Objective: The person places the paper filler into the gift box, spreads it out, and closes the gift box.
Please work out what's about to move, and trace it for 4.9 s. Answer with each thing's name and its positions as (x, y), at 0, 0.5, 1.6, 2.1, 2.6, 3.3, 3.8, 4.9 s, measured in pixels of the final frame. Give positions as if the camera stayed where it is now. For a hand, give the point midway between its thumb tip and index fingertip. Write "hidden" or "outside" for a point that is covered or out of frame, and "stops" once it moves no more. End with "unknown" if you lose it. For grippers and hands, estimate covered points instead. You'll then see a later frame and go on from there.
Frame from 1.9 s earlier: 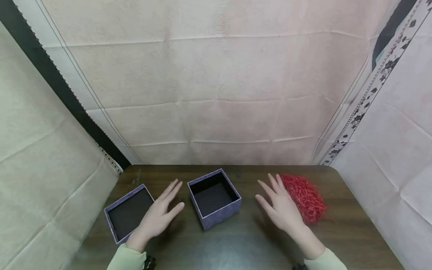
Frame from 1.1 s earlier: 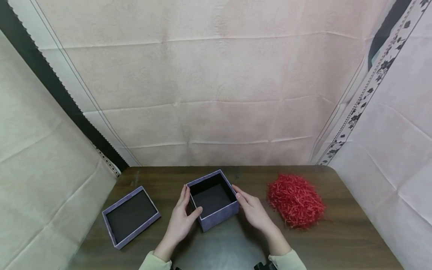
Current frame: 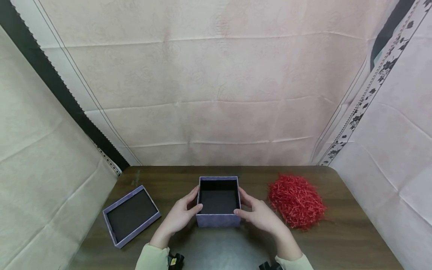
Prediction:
purple gift box base: (219, 201) (220, 201) (211, 207) stops
bunch of red shredded paper: (297, 199) (297, 199) (297, 199) (297, 199) (281, 199) (282, 201) (283, 200) (289, 193)
right hand: (235, 198) (235, 198) (258, 183) (287, 187) (289, 190) (289, 193) (298, 190) (307, 179)

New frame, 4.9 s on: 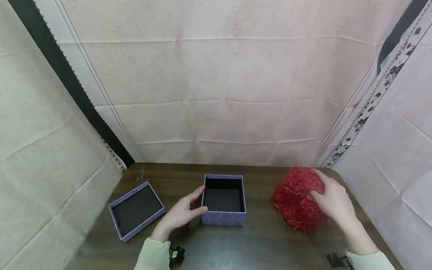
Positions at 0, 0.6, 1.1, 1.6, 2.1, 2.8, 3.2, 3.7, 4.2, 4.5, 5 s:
bunch of red shredded paper: (300, 189) (304, 177) (302, 171) (287, 173) (256, 183) (226, 179) (222, 186) (218, 190) (216, 192) (216, 192) (220, 196)
right hand: (311, 180) (314, 172) (314, 167) (297, 168) (263, 176) (232, 168) (226, 176) (221, 183) (217, 188) (216, 190) (221, 191)

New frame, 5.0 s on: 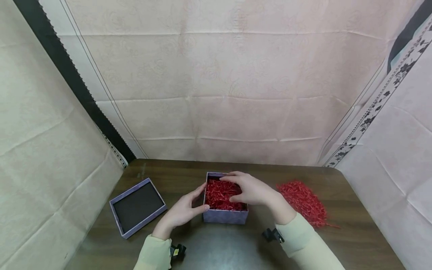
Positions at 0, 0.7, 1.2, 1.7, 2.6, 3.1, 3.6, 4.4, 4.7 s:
right hand: (223, 190) (219, 197) (217, 195) (217, 202) (215, 175) (216, 174) (215, 174) (215, 175) (219, 193)

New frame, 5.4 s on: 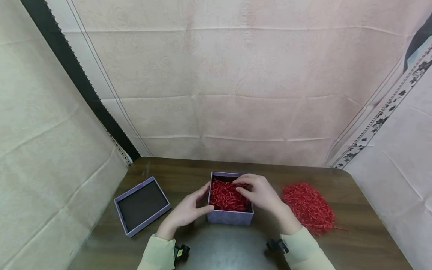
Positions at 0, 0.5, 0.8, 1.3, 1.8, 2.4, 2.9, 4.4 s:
bunch of red shredded paper: (308, 207) (308, 207) (300, 206) (299, 206) (301, 205) (301, 192) (298, 188) (227, 177)
right hand: (234, 186) (276, 192) (293, 202) (299, 210) (299, 204) (299, 191) (296, 186) (227, 177)

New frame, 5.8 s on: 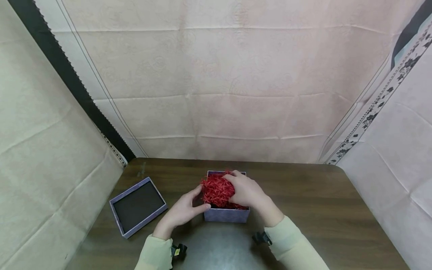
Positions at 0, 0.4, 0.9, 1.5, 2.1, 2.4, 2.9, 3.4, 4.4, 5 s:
right hand: (222, 190) (218, 194) (215, 192) (218, 194) (222, 188) (230, 192) (225, 192) (224, 190) (213, 198) (226, 196)

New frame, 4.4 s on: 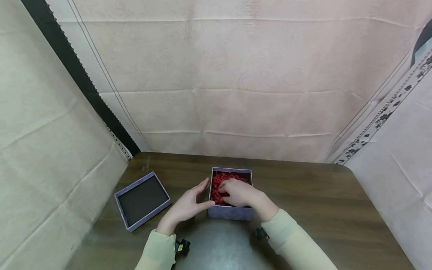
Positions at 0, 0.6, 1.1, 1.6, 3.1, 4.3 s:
bunch of red shredded paper: (221, 186) (226, 190) (223, 191) (230, 190) stops
right hand: (218, 195) (230, 193) (226, 194) (235, 189) (247, 192) (247, 192)

